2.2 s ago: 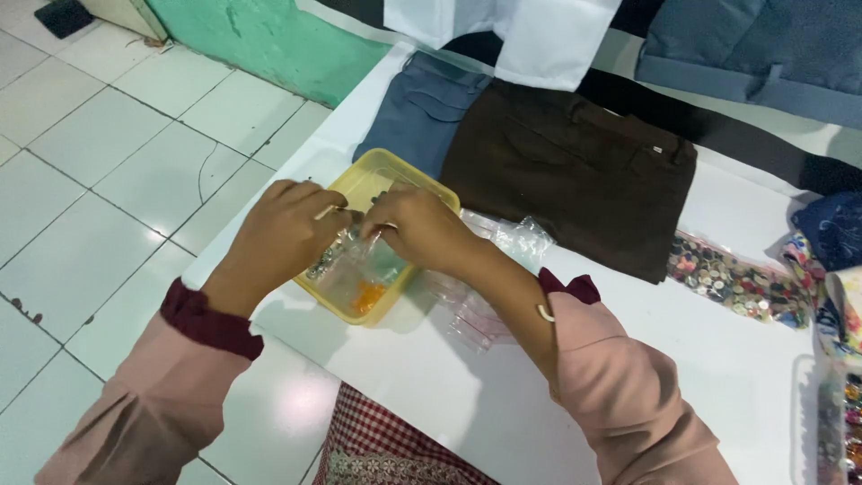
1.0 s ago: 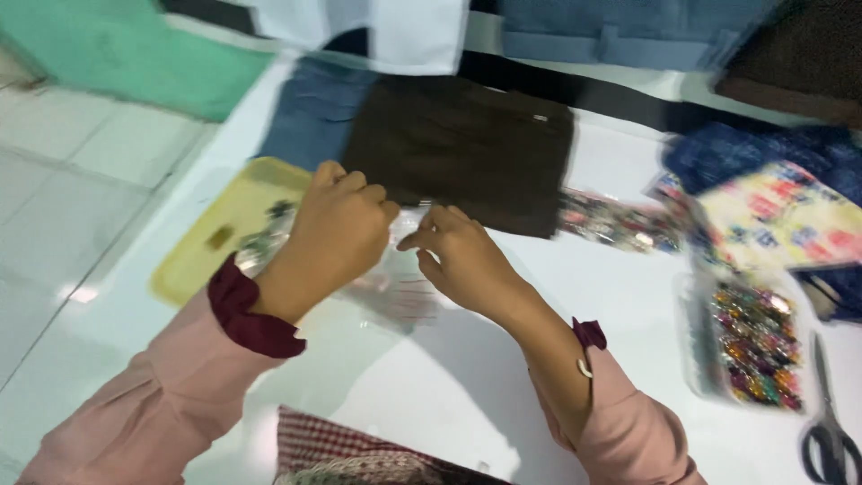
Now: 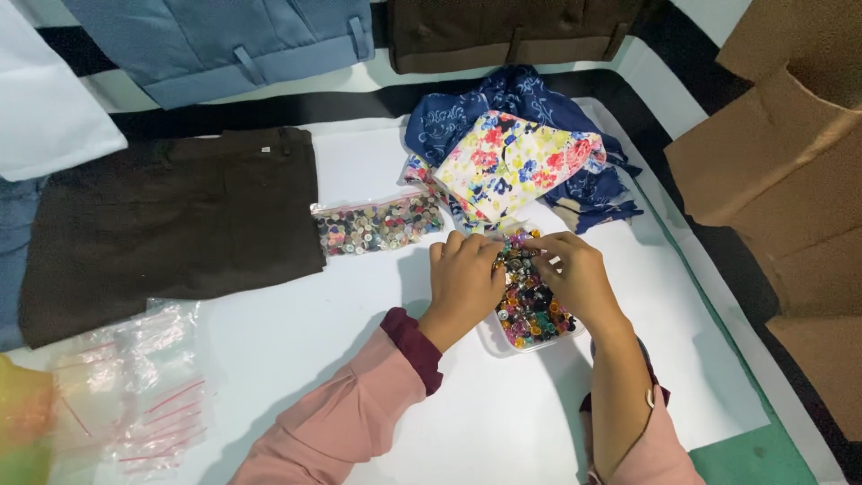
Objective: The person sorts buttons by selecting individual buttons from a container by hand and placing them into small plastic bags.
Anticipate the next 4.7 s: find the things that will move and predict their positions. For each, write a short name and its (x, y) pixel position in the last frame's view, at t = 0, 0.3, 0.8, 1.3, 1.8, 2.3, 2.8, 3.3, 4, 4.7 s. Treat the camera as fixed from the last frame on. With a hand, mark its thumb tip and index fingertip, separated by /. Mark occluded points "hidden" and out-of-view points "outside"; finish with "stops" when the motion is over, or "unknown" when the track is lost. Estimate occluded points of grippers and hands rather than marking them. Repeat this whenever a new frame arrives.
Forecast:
orange button: hidden hidden hidden hidden (432, 271) (371, 278) (368, 284) stops
orange button: hidden hidden hidden hidden (461, 272) (385, 278) (385, 281) stops
left hand: (499, 267)/(499, 248) (498, 269)/(501, 257) (497, 268)/(497, 260) (502, 270)/(500, 264) (432, 277)/(430, 272) (368, 286)/(369, 281) (403, 295)/(407, 282) (494, 291)/(494, 284) (501, 284)/(501, 279) (385, 308)/(381, 306)
right hand: (539, 262)/(526, 242) (536, 263)/(529, 243) (529, 288)/(526, 275) (526, 285)/(525, 275) (458, 275)/(459, 264) (394, 285)/(388, 278) (487, 269)/(476, 255) (518, 284)/(511, 271) (525, 274)/(521, 265) (449, 272)/(436, 268)

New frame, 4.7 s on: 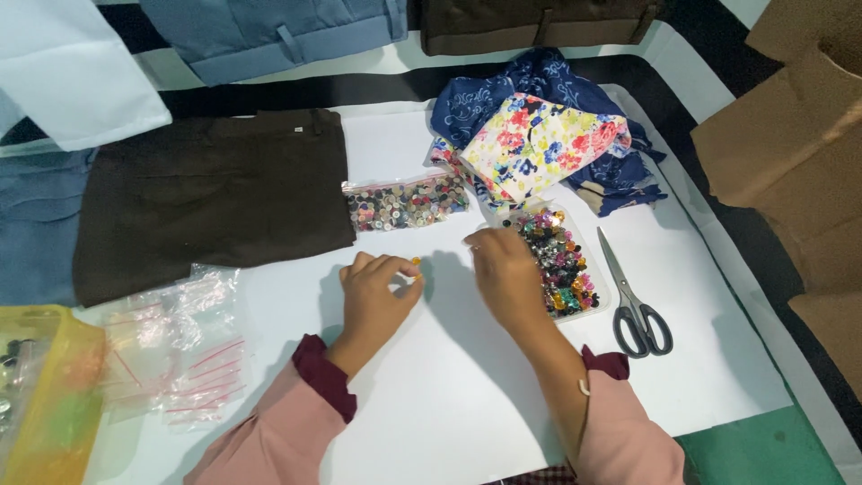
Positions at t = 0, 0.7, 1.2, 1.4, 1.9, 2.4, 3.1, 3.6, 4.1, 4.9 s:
orange button: (416, 276) (404, 276) (396, 276) stops
orange button: (467, 241) (421, 274) stops
orange button: hidden hidden hidden hidden hidden (532, 271) (391, 288) stops
orange button: hidden hidden hidden hidden hidden (557, 230) (421, 282) stops
left hand: (416, 280)/(413, 277) (410, 294)/(414, 277) (518, 295)/(524, 285) (534, 289)/(536, 282) (538, 282)/(539, 275) (530, 276)/(539, 268) (389, 296)/(389, 286) (435, 297)/(440, 283) (501, 238)/(503, 235) (511, 237)/(514, 236)
right hand: (479, 247)/(467, 242) (446, 276)/(428, 266) (579, 250)/(572, 235) (575, 253)/(567, 237) (573, 257)/(568, 243) (559, 235)/(561, 223) (427, 287)/(424, 279) (496, 254)/(487, 245) (546, 271)/(543, 264) (542, 271)/(536, 265)

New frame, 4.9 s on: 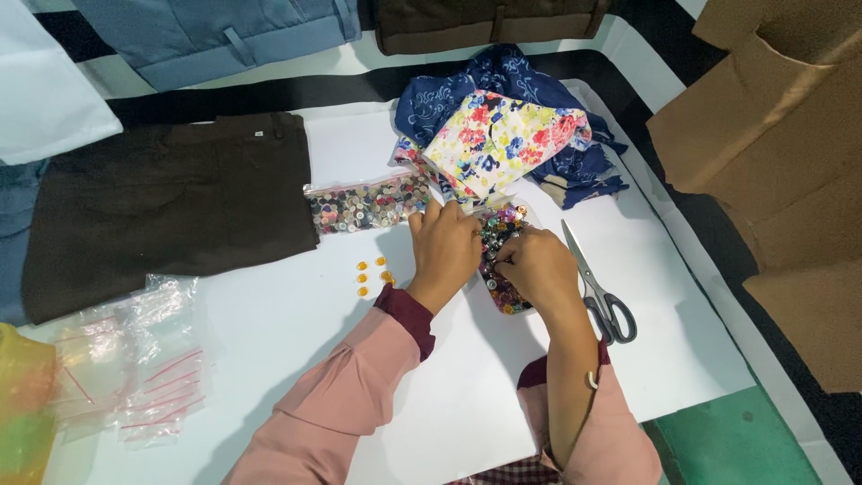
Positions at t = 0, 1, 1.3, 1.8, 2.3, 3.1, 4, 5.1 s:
small clear zip bag: hidden hidden hidden hidden hidden (166, 394) (170, 381) (278, 295)
orange button: hidden (415, 259) (363, 289) (363, 298) stops
left hand: (473, 234)/(476, 233) (409, 267)/(410, 258) (359, 295)/(356, 291) (364, 308)/(358, 299) (296, 341)/(285, 317) (163, 405)/(142, 374) (164, 393)/(139, 371) (277, 299)/(268, 303)
right hand: (505, 267)/(499, 260) (498, 270)/(500, 262) (460, 256)/(465, 251) (405, 292)/(402, 285) (387, 284)/(389, 283) (201, 362)/(193, 355) (189, 363)/(189, 360) (279, 298)/(274, 284)

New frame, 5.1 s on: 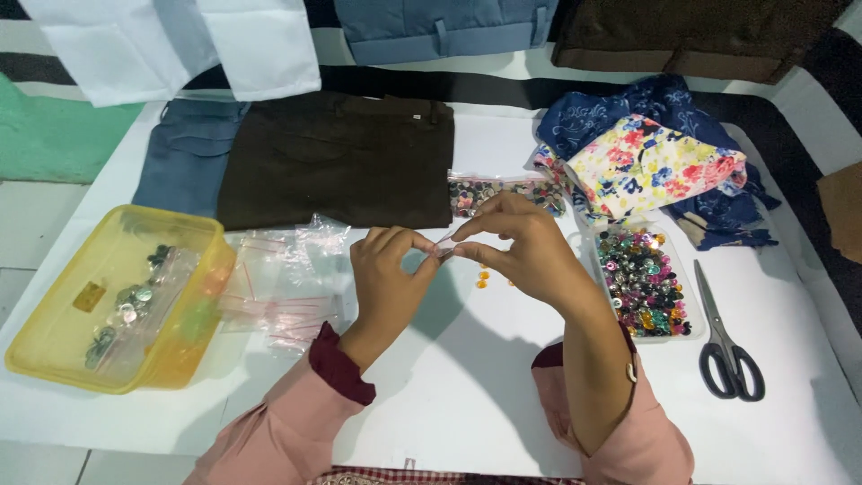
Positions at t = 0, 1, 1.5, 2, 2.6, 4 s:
orange button: (486, 251) (486, 251) (486, 251) (483, 250) (461, 233) hidden
left hand: (433, 253)/(430, 254) (478, 268)/(459, 228) (471, 263)/(454, 234) (471, 262)/(456, 233) (468, 262)/(448, 232) (468, 261)/(449, 228)
right hand: (456, 248)/(454, 235) (469, 251)/(461, 245) (508, 245)/(500, 238) (491, 255)/(480, 251) (459, 243)/(457, 227) (498, 237)/(491, 229)

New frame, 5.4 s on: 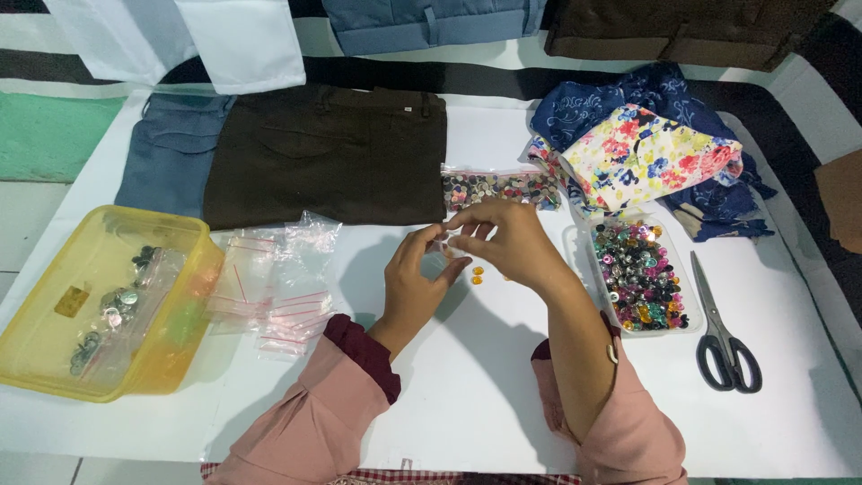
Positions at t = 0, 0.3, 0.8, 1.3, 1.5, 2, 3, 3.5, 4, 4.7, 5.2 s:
small clear zip bag: (446, 253) (439, 255) (440, 254) (444, 253) (443, 251) (441, 249) (438, 254) (422, 261) (330, 282) (19, 330) (42, 353)
left hand: (466, 260)/(442, 229) (465, 260)/(444, 226) (466, 260)/(445, 227) (466, 259)/(441, 224) (467, 261)/(440, 221) (464, 256)/(436, 219) (456, 256)/(433, 219) (442, 261)/(440, 261) (363, 283)/(363, 285) (71, 337)/(61, 332) (17, 357)/outside
right hand: (456, 241)/(451, 226) (504, 268)/(499, 259) (505, 263)/(497, 257) (451, 241)/(445, 226) (467, 230)/(462, 220) (482, 278)/(474, 267) (449, 256)/(452, 242) (438, 239)/(430, 221) (337, 257)/(333, 226) (44, 312)/(18, 257) (98, 351)/(45, 333)

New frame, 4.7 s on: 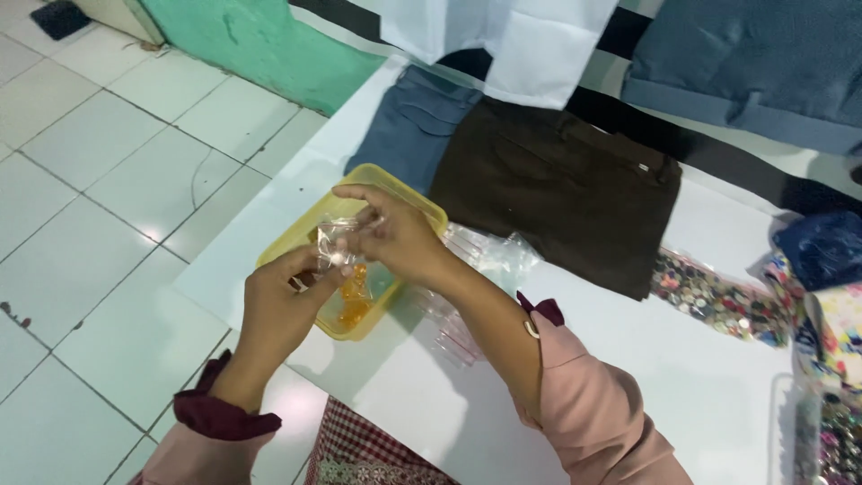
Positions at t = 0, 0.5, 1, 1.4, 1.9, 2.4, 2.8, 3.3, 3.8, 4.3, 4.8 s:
small clear zip bag: (345, 259) (338, 278) (335, 284) (339, 285) (354, 289) (440, 319) hidden hidden hidden hidden hidden
left hand: (351, 270)/(339, 260) (308, 267)/(302, 248) (310, 266)/(314, 255) (318, 276)/(318, 259) (338, 278)/(341, 263) (648, 348)/(680, 325) (808, 425)/(834, 408) outside (857, 394)/outside outside (724, 357)/(728, 359)
right hand: (344, 242)/(340, 189) (348, 283)/(315, 248) (351, 278)/(319, 221) (354, 294)/(320, 244) (366, 274)/(358, 274) (644, 340)/(645, 330) outside outside outside outside (769, 389)/(772, 386)

